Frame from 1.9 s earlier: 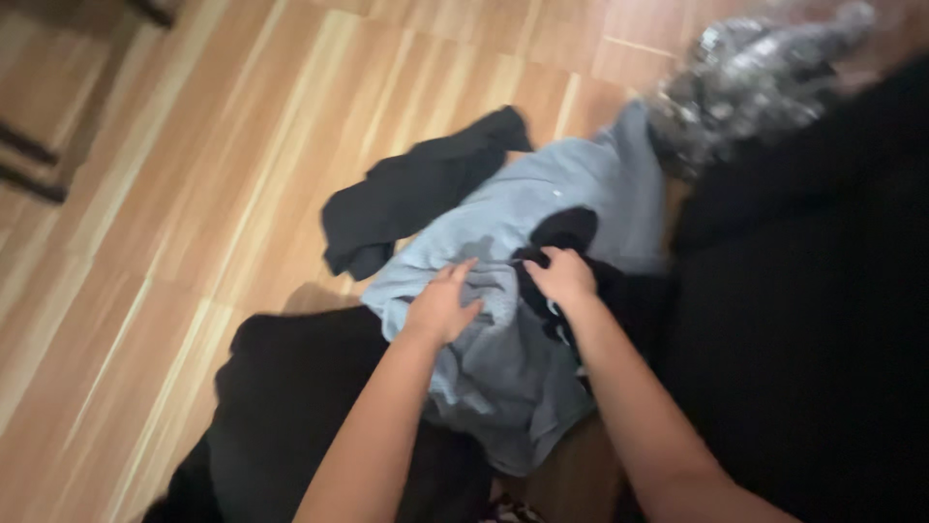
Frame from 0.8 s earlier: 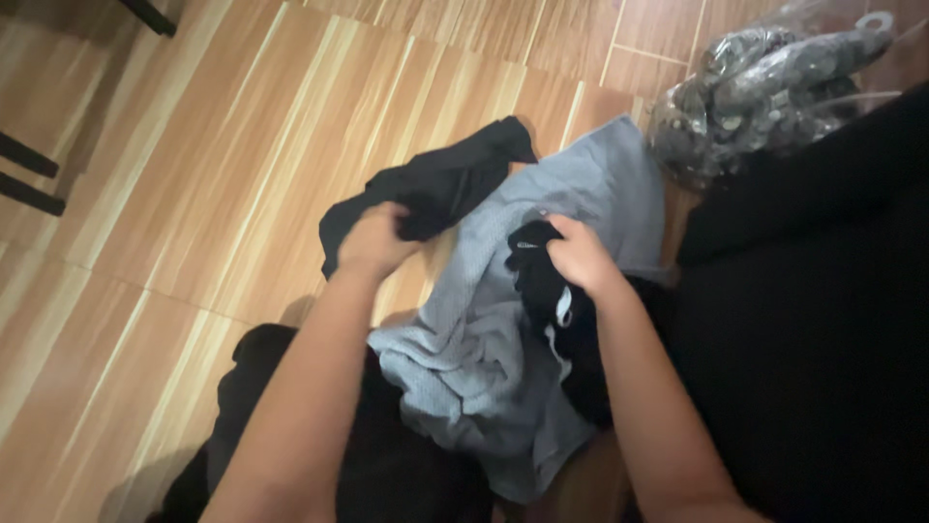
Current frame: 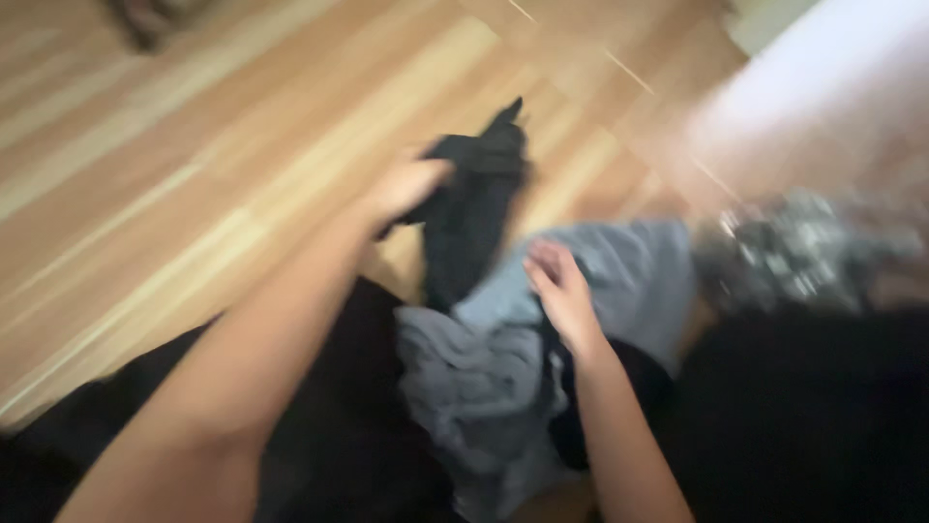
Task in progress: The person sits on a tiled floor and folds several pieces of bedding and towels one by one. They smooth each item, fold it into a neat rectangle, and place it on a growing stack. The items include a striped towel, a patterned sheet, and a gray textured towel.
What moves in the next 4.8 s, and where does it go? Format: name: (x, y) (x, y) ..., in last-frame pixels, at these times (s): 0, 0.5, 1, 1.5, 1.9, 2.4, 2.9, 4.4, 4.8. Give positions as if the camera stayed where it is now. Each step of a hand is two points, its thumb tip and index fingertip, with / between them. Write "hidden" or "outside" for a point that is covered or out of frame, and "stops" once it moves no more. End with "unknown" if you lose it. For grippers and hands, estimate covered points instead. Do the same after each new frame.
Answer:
plain black cloth: (472, 196) outside outside outside outside outside outside outside outside
left hand: (444, 165)/(451, 162) outside outside outside outside outside outside outside outside
right hand: (532, 259)/(538, 244) (244, 205)/(237, 176) (125, 238)/(96, 203) (170, 301)/(236, 277) (97, 301)/(114, 296) outside outside outside outside

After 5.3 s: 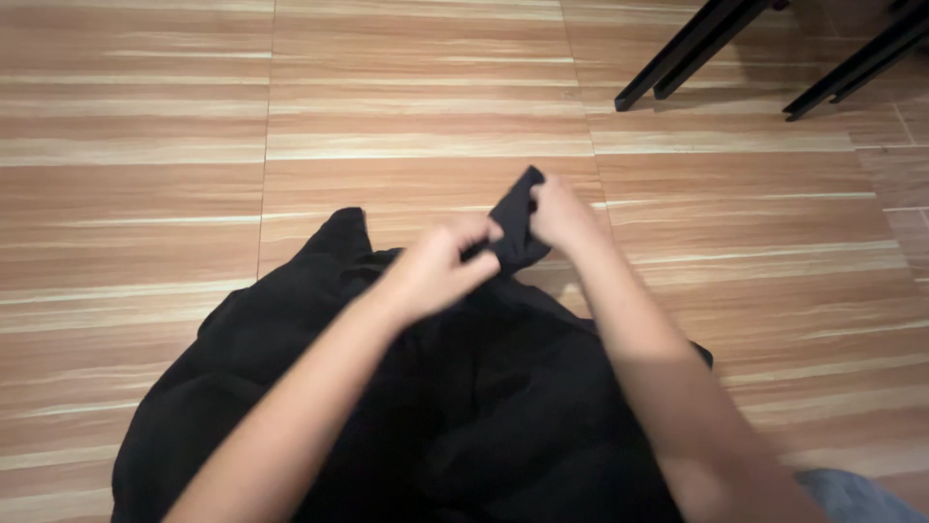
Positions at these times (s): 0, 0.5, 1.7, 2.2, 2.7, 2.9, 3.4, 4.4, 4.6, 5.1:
plain black cloth: (511, 240) (516, 71) (447, 200) (443, 207) (427, 211) (329, 168) (230, 223) (190, 222) (156, 269) (156, 269)
left hand: (485, 253)/(489, 233) (365, 103)/(370, 95) (424, 195)/(414, 156) (423, 208)/(368, 177) (408, 208)/(407, 203) (301, 163)/(320, 162) (208, 276)/(194, 282) (236, 231)/(206, 204) (251, 221)/(226, 193) (641, 258)/(634, 217)
right hand: (534, 210)/(532, 196) (602, 107)/(594, 126) (469, 193)/(481, 155) (457, 217)/(473, 179) (472, 225)/(481, 176) (458, 226)/(467, 175) (278, 262)/(252, 213) (300, 258)/(295, 211) (373, 229)/(380, 183) (742, 342)/(793, 329)

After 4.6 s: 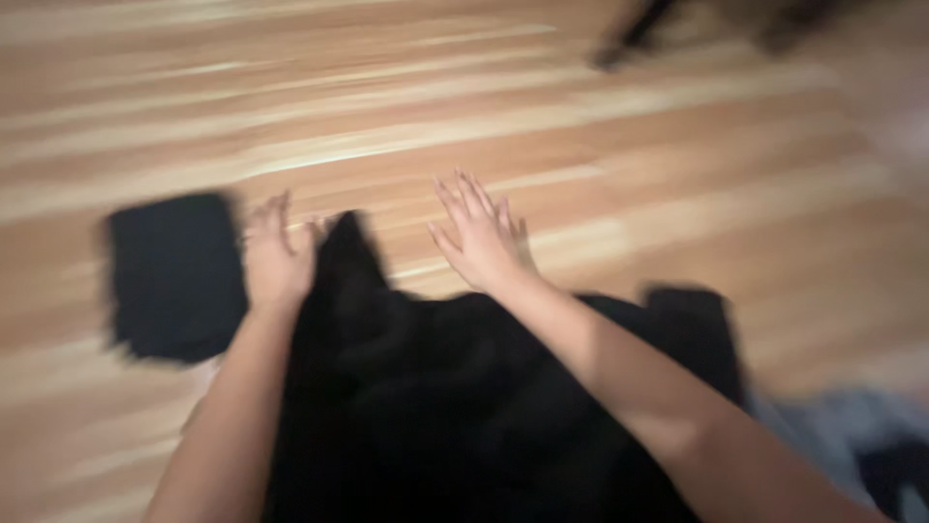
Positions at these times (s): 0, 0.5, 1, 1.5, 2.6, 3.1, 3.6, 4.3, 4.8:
black cloth with white trim: (893, 472) (893, 472) outside outside outside outside outside (605, 302) (615, 251)
left hand: (311, 220)/(287, 192) (716, 262)/(707, 217) outside outside outside (871, 364)/(878, 340) outside (479, 231)/(501, 238) (532, 297)/(517, 275)
right hand: (432, 229)/(439, 181) (823, 352)/(884, 340) outside outside outside outside outside (753, 297)/(704, 291) (708, 269)/(685, 268)

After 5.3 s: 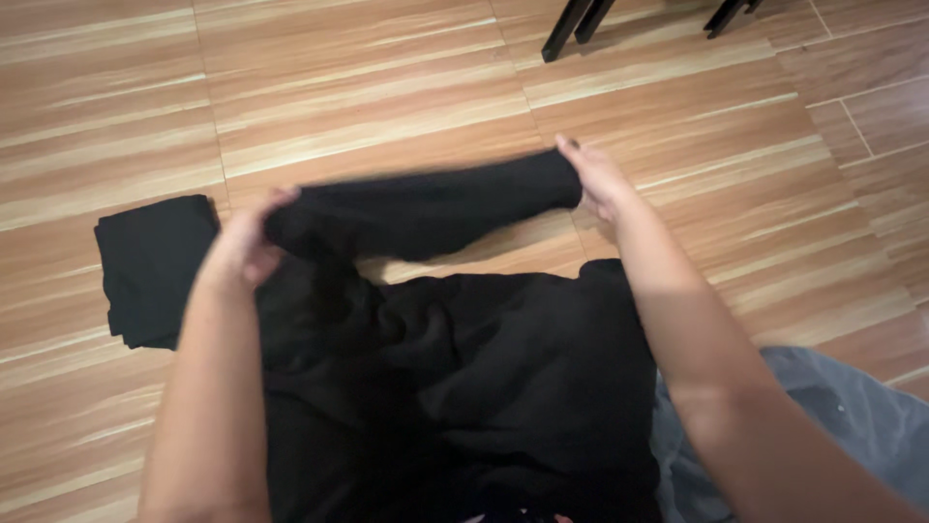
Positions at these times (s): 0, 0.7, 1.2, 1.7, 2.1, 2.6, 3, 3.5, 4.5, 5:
black cloth with white trim: (424, 211) (415, 146) (465, 292) (451, 238) (440, 239) (422, 241) (414, 183) (400, 224) (406, 259) (308, 240)
left hand: (292, 196)/(302, 195) (166, 145)/(132, 110) (291, 361)/(285, 336) (408, 284)/(397, 250) (382, 269)/(381, 274) (433, 281)/(433, 300) (371, 199)/(363, 219) (379, 272)/(379, 264) (443, 335)/(422, 275) (333, 229)/(349, 226)
right hand: (560, 141)/(548, 152) (687, 62)/(681, 61) (645, 264)/(646, 265) (522, 264)/(541, 256) (512, 231)/(520, 218) (444, 248)/(452, 229) (445, 172)/(444, 170) (463, 245)/(455, 245) (437, 293)/(470, 261) (386, 212)/(392, 189)

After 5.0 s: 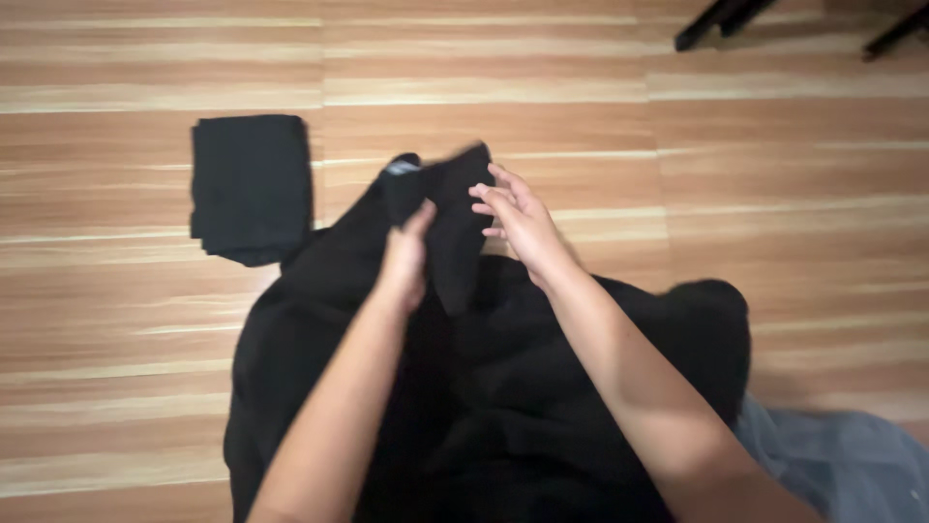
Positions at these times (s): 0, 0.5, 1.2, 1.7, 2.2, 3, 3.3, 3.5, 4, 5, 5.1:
black cloth with white trim: (447, 218) (269, 138) (269, 210) (259, 210) hidden hidden hidden (229, 204) stops
gray-blue textured towel: (835, 465) (835, 465) (835, 465) (835, 465) (835, 465) (873, 520) (919, 484) outside (547, 159) (475, 187) (459, 189)
left hand: (432, 200)/(444, 197) (180, 187)/(227, 158) (251, 216)/(213, 178) (293, 197)/(255, 166) (632, 235)/(630, 183) (806, 498)/(757, 459) (885, 422)/(869, 409) outside/(926, 283) (500, 219)/(476, 208) (336, 189)/(349, 172) (303, 188)/(307, 180)
right hand: (489, 192)/(494, 168) (303, 182)/(300, 137) (278, 248)/(260, 193) (354, 223)/(354, 165) (733, 299)/(786, 270) (780, 481)/(780, 479) (882, 452)/(863, 439) outside (526, 245)/(530, 188) (554, 210)/(567, 193) (562, 221)/(588, 186)

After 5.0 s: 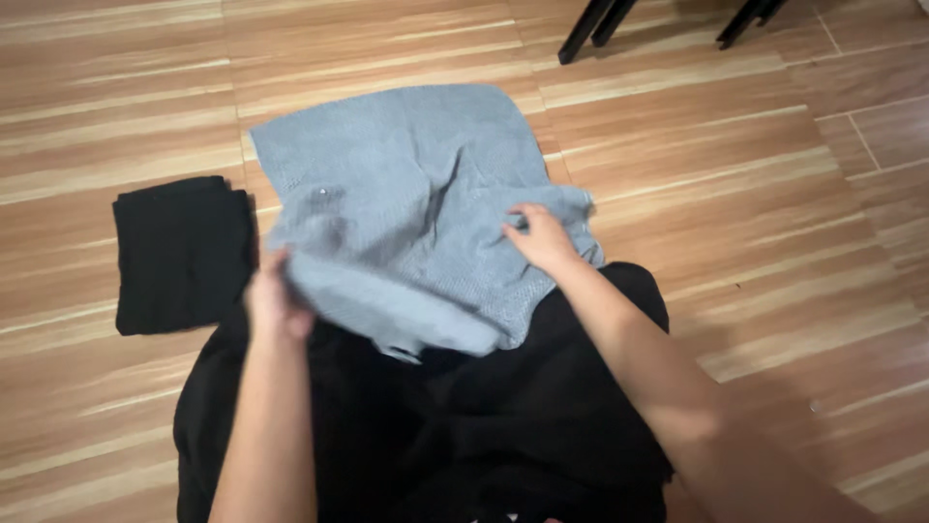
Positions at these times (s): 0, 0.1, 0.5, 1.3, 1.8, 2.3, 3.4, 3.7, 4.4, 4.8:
gray-blue textured towel: (421, 218) (407, 222) (393, 250) (330, 88) (407, 277) (382, 199) (403, 266) (401, 291) (420, 107) (450, 366)
left hand: (286, 242)/(297, 223) (252, 246)/(256, 238) (274, 306)/(260, 316) outside (219, 347)/(213, 370) (50, 207)/(42, 193) (383, 242)/(368, 246) (378, 257)/(357, 235) (157, 21)/outside (318, 411)/(337, 395)
right hand: (501, 227)/(510, 209) (510, 236)/(528, 200) (513, 211)/(515, 205) outside (604, 270)/(616, 261) (665, 127)/(662, 120) (390, 266)/(405, 215) (406, 337)/(435, 275) (585, 155)/(588, 100) (607, 365)/(590, 347)

